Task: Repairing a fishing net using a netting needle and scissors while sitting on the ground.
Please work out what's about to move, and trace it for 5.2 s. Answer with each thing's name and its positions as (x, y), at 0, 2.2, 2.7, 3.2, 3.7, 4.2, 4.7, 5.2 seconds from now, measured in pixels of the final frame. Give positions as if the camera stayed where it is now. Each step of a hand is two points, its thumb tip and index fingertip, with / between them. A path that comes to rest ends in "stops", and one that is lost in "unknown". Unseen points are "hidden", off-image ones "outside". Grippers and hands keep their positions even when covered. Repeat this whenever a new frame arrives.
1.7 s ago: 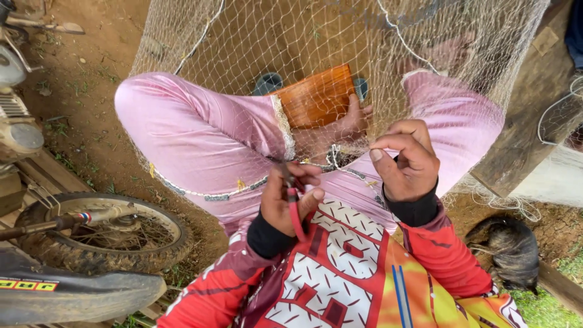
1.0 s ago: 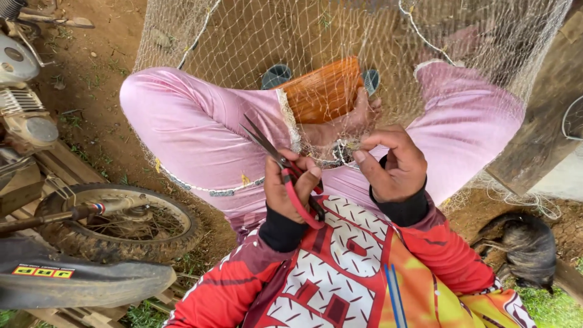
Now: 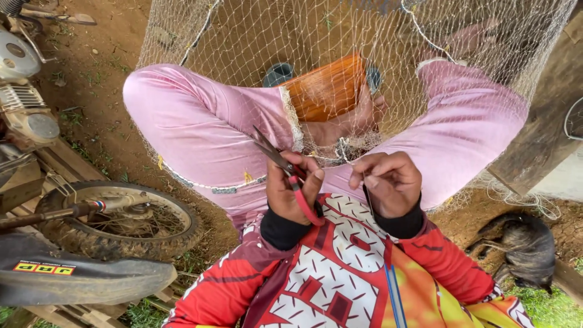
red-handled scissors: (291, 172) (267, 151) (301, 148) (276, 147) (260, 151) (261, 148) (260, 142) (251, 148)
white mesh fishing net: (353, 80) (348, 70) (354, 75) (349, 78) (343, 81) stops
left hand: (323, 168)/(301, 158) (299, 146)/(278, 136) (338, 135)/(309, 132) (315, 142)/(287, 130) (298, 148)/(274, 134) (298, 147)/(275, 133) (293, 142)/(271, 128) (283, 146)/(264, 133)

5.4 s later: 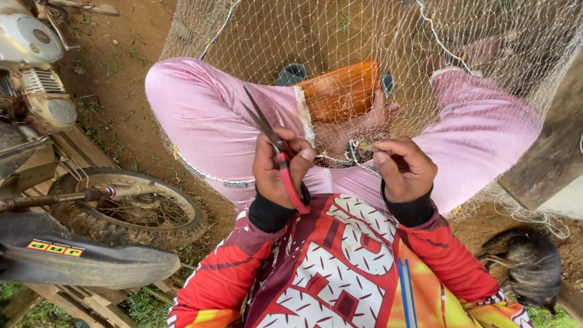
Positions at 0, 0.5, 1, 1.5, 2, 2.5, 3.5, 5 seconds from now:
red-handled scissors: (280, 150) (320, 138) (292, 134) (287, 125) (291, 115) (289, 116) (345, 178) (348, 179)
left hand: (311, 152)/(294, 137) (349, 131)/(328, 121) (324, 138)/(306, 122) (319, 127)/(299, 110) (322, 119)/(302, 101) (320, 119)/(299, 101) (353, 196)/(356, 168) (353, 193)/(355, 166)
right hand: (375, 154)/(374, 146) (368, 151)/(371, 144) (340, 131)/(345, 120) (363, 137)/(368, 135) (369, 136)/(369, 132) (362, 138)/(374, 137) (396, 139)/(403, 134) (392, 143)/(395, 139)

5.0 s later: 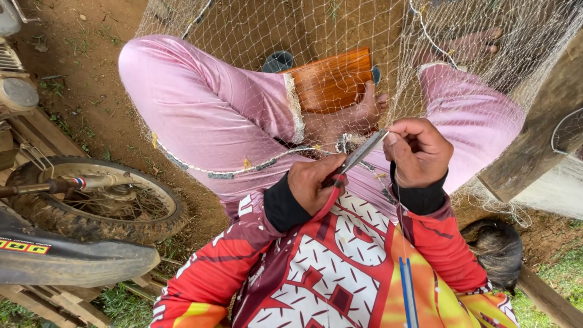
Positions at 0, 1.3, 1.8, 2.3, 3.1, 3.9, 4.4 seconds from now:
red-handled scissors: (342, 169) (335, 165) (321, 170) (317, 172) (318, 172) (317, 164) (319, 173)
left hand: (347, 184)/(350, 157) (334, 179)/(339, 154) (326, 183)/(328, 157) (322, 187)/(322, 159) (326, 186)/(325, 158) (320, 176)/(322, 152) (321, 183)/(325, 159)
right hand: (388, 134)/(391, 129) (390, 136)/(386, 134) (380, 141)/(382, 139) (374, 142)/(368, 144) (379, 138)/(368, 141) (380, 140)/(367, 141) (383, 142)/(400, 140)

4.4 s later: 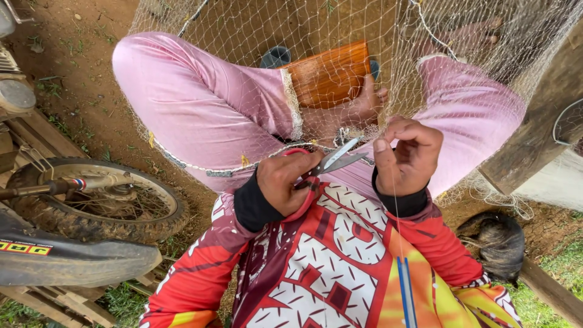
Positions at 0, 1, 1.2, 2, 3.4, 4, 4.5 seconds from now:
red-handled scissors: (317, 170) (331, 161) (326, 167) (294, 191) (327, 177) stops
left hand: (319, 180)/(322, 156) (330, 175)/(335, 148) (326, 179)/(331, 154) (295, 205)/(301, 178) (310, 197)/(330, 174) stops
right hand: (380, 138)/(398, 135) (388, 138)/(403, 128) (378, 142)/(389, 136) (368, 161)/(359, 161) (366, 181)/(362, 174) stops

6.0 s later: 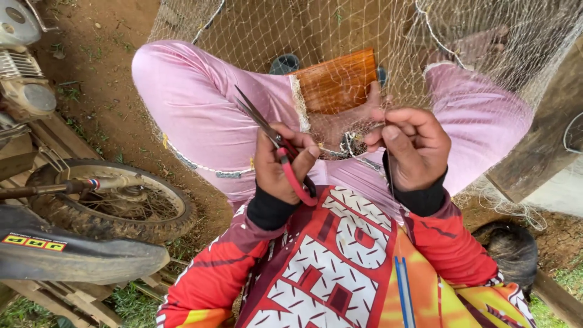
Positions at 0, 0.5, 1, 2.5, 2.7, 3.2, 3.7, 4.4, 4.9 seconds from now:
red-handled scissors: (281, 149) (292, 123) (267, 133) (312, 170) (316, 166) (314, 166) (296, 176) (282, 171) (291, 178)
left hand: (319, 147)/(294, 134) (333, 116)/(296, 107) (304, 121)/(275, 117) (311, 189)/(316, 158) (312, 180)/(322, 152) (306, 181)/(320, 154) (303, 190)/(309, 165) (297, 181)/(300, 160) (305, 188)/(308, 169)
right hand: (392, 128)/(394, 114) (359, 152)/(361, 143) (347, 133)/(354, 114) (359, 147)/(358, 145) (358, 151)/(357, 150) (356, 154)/(357, 155) (368, 140)/(367, 132) (340, 121)/(351, 94) (351, 126)/(352, 101)

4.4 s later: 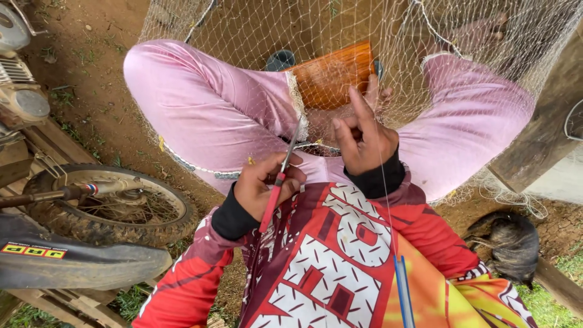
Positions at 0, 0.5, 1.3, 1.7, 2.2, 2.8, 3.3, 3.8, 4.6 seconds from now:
red-handled scissors: (282, 171) (292, 179) (305, 163) (306, 162) (285, 191) (275, 173) (280, 180) (297, 162) (305, 160)
left hand: (298, 181)/(300, 159) (306, 188)/(309, 168) (292, 183)/(309, 150) (290, 182)/(310, 150) (281, 205)/(299, 183) (285, 194)/(297, 173) (292, 198)/(296, 171) (283, 184)/(295, 154) (287, 180)/(305, 150)
right hand: (339, 119)/(350, 91) (351, 123)/(351, 98) (352, 143)/(345, 150) (351, 143)/(344, 156) (356, 136)/(352, 126) (337, 130)/(355, 95) (342, 120)/(348, 112) (350, 138)/(342, 141) (346, 149)/(345, 163)

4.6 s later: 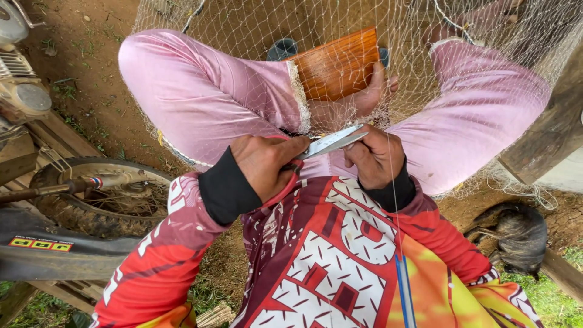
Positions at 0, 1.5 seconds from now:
red-handled scissors: (305, 153) (269, 170)
left hand: (287, 174)/(305, 142) (260, 187)/(271, 164)
right hand: (347, 141)/(346, 156) (326, 104)/(324, 100)

